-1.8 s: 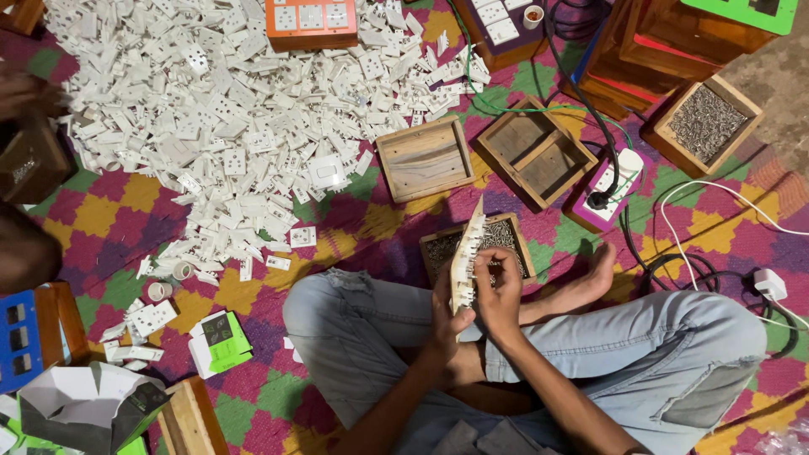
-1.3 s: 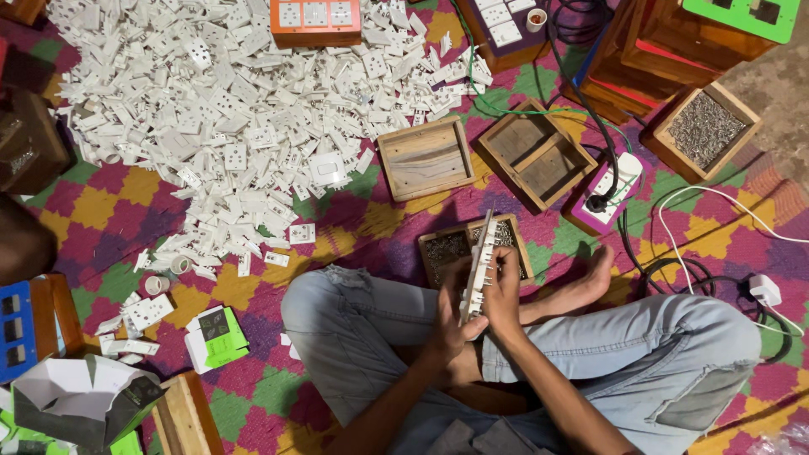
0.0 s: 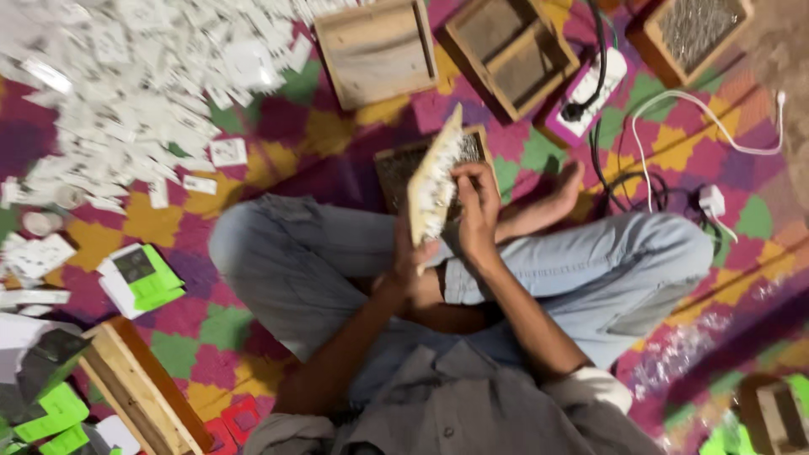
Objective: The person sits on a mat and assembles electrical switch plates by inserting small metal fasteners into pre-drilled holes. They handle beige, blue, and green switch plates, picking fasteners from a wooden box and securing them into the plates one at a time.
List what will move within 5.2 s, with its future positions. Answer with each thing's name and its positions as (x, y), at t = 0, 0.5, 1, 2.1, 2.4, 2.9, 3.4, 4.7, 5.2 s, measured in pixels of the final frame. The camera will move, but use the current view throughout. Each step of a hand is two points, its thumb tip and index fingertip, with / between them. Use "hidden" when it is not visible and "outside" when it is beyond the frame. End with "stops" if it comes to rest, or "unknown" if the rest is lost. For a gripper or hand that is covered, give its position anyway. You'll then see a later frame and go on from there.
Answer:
blue switch plate with beige back: (434, 187) (403, 189) (398, 188) (394, 189) (389, 176) (442, 182) (438, 187) (460, 218) (443, 186)
left hand: (429, 250)/(427, 199) (378, 238)/(409, 209) (356, 233)/(393, 200) (386, 248)/(399, 220) (436, 238)/(368, 187) (382, 201)/(373, 178) (395, 201)/(411, 225) (421, 225)/(440, 239) (400, 223)/(423, 213)
right hand: (463, 179)/(456, 177) (449, 187)/(445, 184) (464, 193)/(438, 187) (473, 193)/(450, 170) (445, 266)/(423, 198) (511, 164)/(483, 161) (443, 98)/(445, 89) (361, 123)/(361, 129) (447, 243)/(451, 234)

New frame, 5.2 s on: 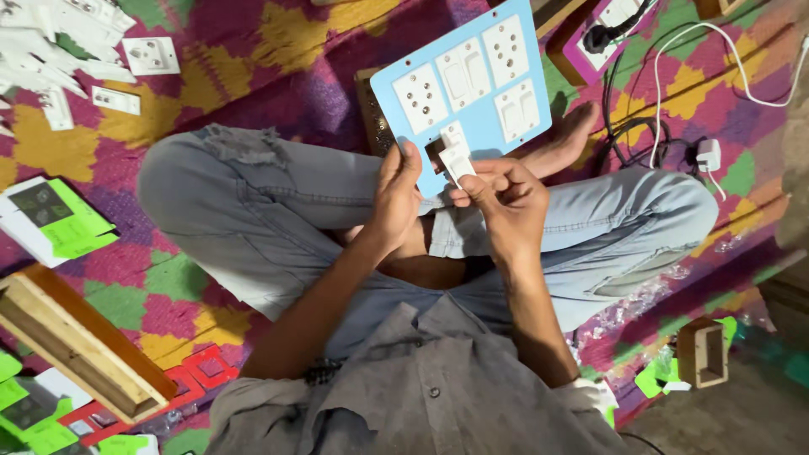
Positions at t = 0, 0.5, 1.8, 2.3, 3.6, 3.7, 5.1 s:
blue switch plate with beige back: (463, 99) (462, 94) (472, 105) (479, 108) (471, 100) (471, 100) (336, 54)
small white rocker switch: (458, 164) (455, 172) (448, 165) (446, 165) (459, 166) (459, 167) (336, 126)
left hand: (405, 146)/(431, 132) (407, 149)/(432, 132) (435, 162)/(438, 133) (443, 171)/(445, 145) (438, 172)/(442, 137) (438, 172)/(441, 136) (323, 129)/(322, 110)
right hand: (467, 178)/(471, 166) (466, 189)/(469, 174) (471, 184)/(496, 186) (455, 193)/(484, 185) (452, 181)/(480, 160) (450, 181)/(484, 158) (442, 129)/(444, 114)

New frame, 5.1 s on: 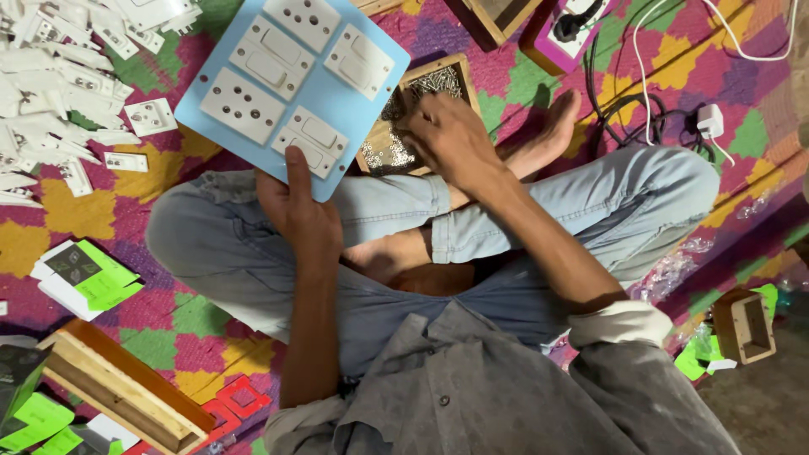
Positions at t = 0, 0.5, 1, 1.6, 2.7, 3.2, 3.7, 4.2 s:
blue switch plate with beige back: (293, 83) (307, 68) (349, 23) (368, 92) (409, 105) (406, 109) (407, 111) (400, 109)
small white rocker switch: (305, 150) (319, 133) (347, 81) (356, 142) (392, 175) (396, 173) (399, 171) hidden
left hand: (291, 155)/(290, 137) (301, 130)/(298, 101) (330, 76)/(335, 42) (348, 138)/(352, 117) (388, 173)/(398, 146) (392, 174)/(398, 154) (396, 176)/(394, 155) (400, 176)/(382, 138)
right hand: (414, 138)/(413, 123) (442, 110)/(437, 98) (442, 77)/(450, 60) (483, 82)/(483, 73) (406, 160)/(389, 150) (405, 159)/(393, 145) (403, 160)/(396, 148) (389, 162)/(392, 150)

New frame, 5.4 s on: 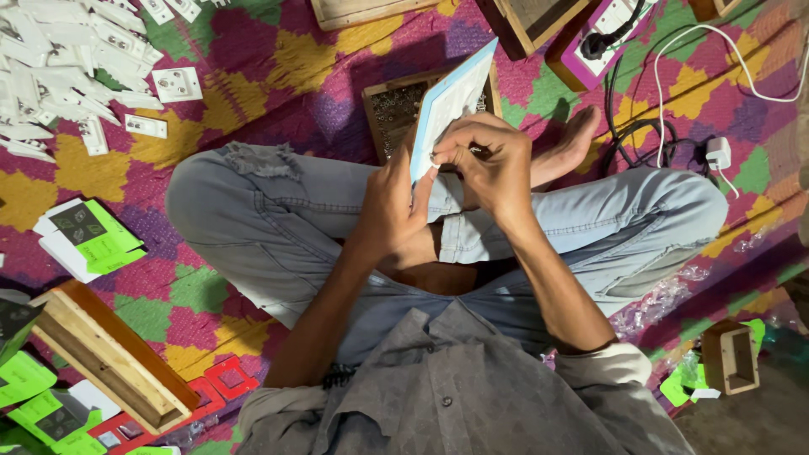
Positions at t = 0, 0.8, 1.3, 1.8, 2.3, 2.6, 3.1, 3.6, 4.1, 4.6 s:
blue switch plate with beige back: (449, 109) (433, 102) (391, 99) (322, 87) (319, 86) (321, 85) (351, 85) (395, 92) (408, 75) (420, 62)
small white rocker switch: hidden hidden (382, 148) (329, 141) (325, 144) (327, 143) (349, 144) hidden hidden hidden
left hand: (430, 169)/(420, 119) (423, 159)/(410, 114) (396, 143)/(371, 121) (340, 130)/(294, 113) (333, 129)/(293, 113) (335, 130)/(295, 114) (363, 138)/(318, 113) (401, 151)/(369, 128) (408, 137)/(373, 108) (418, 116)/(389, 82)
right hand: (438, 148)/(441, 145) (426, 153)/(434, 146) (480, 136)/(480, 128) (482, 136)/(474, 122) (465, 145)/(462, 136) (471, 134)/(474, 126) (483, 124)/(481, 117) (408, 143)/(403, 134) (419, 133)/(407, 123) (438, 120)/(423, 108)

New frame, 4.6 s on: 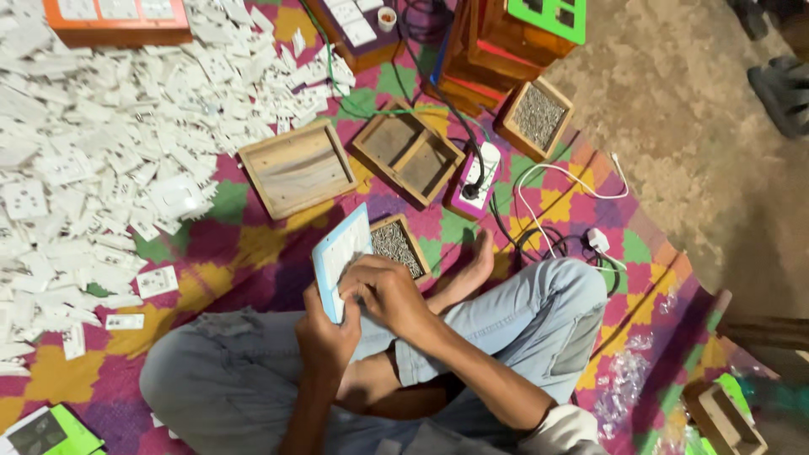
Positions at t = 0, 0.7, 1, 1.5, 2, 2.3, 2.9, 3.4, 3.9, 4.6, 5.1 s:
blue switch plate with beige back: (343, 259) (343, 262) (344, 267) (348, 269) (349, 268) (354, 277) (378, 312) (290, 282) (296, 289) (301, 293) (307, 288)
small white rocker switch: hidden hidden hidden hidden hidden hidden (346, 340) (281, 324) (286, 329) (292, 330) (295, 324)
left hand: (350, 293)/(325, 277) (353, 295)/(329, 283) (354, 297)/(327, 282) (356, 299)/(331, 281) (348, 297)/(325, 281) (354, 306)/(326, 289) (354, 327)/(335, 309) (278, 311)/(254, 311) (283, 315)/(257, 315) (290, 316)/(264, 316) (293, 308)/(269, 306)
right hand: (359, 290)/(344, 285) (348, 288)/(344, 285) (346, 292)/(343, 287) (348, 292)/(346, 287) (348, 301)/(346, 288) (358, 306)/(341, 290) (374, 315)/(362, 302) (406, 269)/(403, 260) (389, 255)/(393, 247) (395, 264)/(391, 260) (405, 262)/(395, 247)

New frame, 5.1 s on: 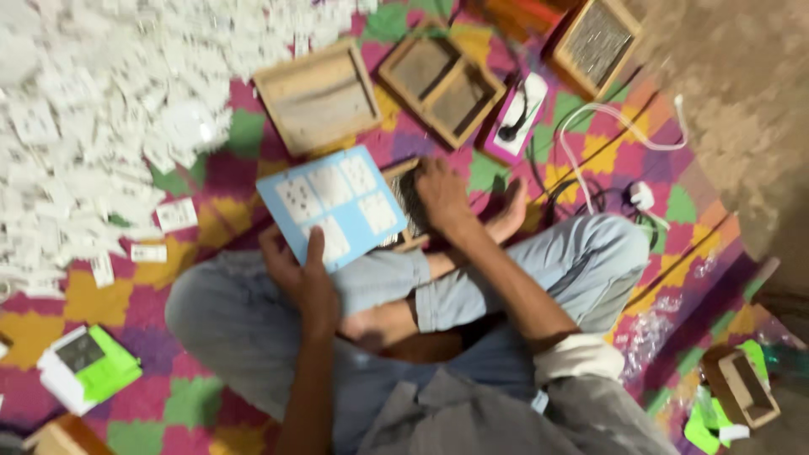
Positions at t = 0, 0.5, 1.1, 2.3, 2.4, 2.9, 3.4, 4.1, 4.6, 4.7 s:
blue switch plate with beige back: (332, 209) (350, 202) (377, 216) (386, 219) (388, 221) (381, 228) (378, 232) (380, 230) (386, 225) (386, 227)
small white rocker switch: (319, 244) (335, 235) (356, 250) hidden hidden hidden hidden hidden hidden hidden
left hand: (318, 228)/(292, 223) (332, 220)/(308, 214) (358, 236)/(338, 223) (379, 245)/(363, 227) (380, 246)/(364, 228) (387, 254)/(369, 225) (383, 255)/(366, 224) (378, 250)/(357, 222) stops
right hand: (433, 190)/(425, 173) (425, 192)/(424, 181) (443, 193)/(439, 192) (375, 246)/(381, 232) (374, 248)/(383, 228) (371, 256)/(377, 182) (374, 253)/(381, 189) (367, 248)/(380, 184) (378, 246)/(372, 234) (378, 246)/(374, 234)

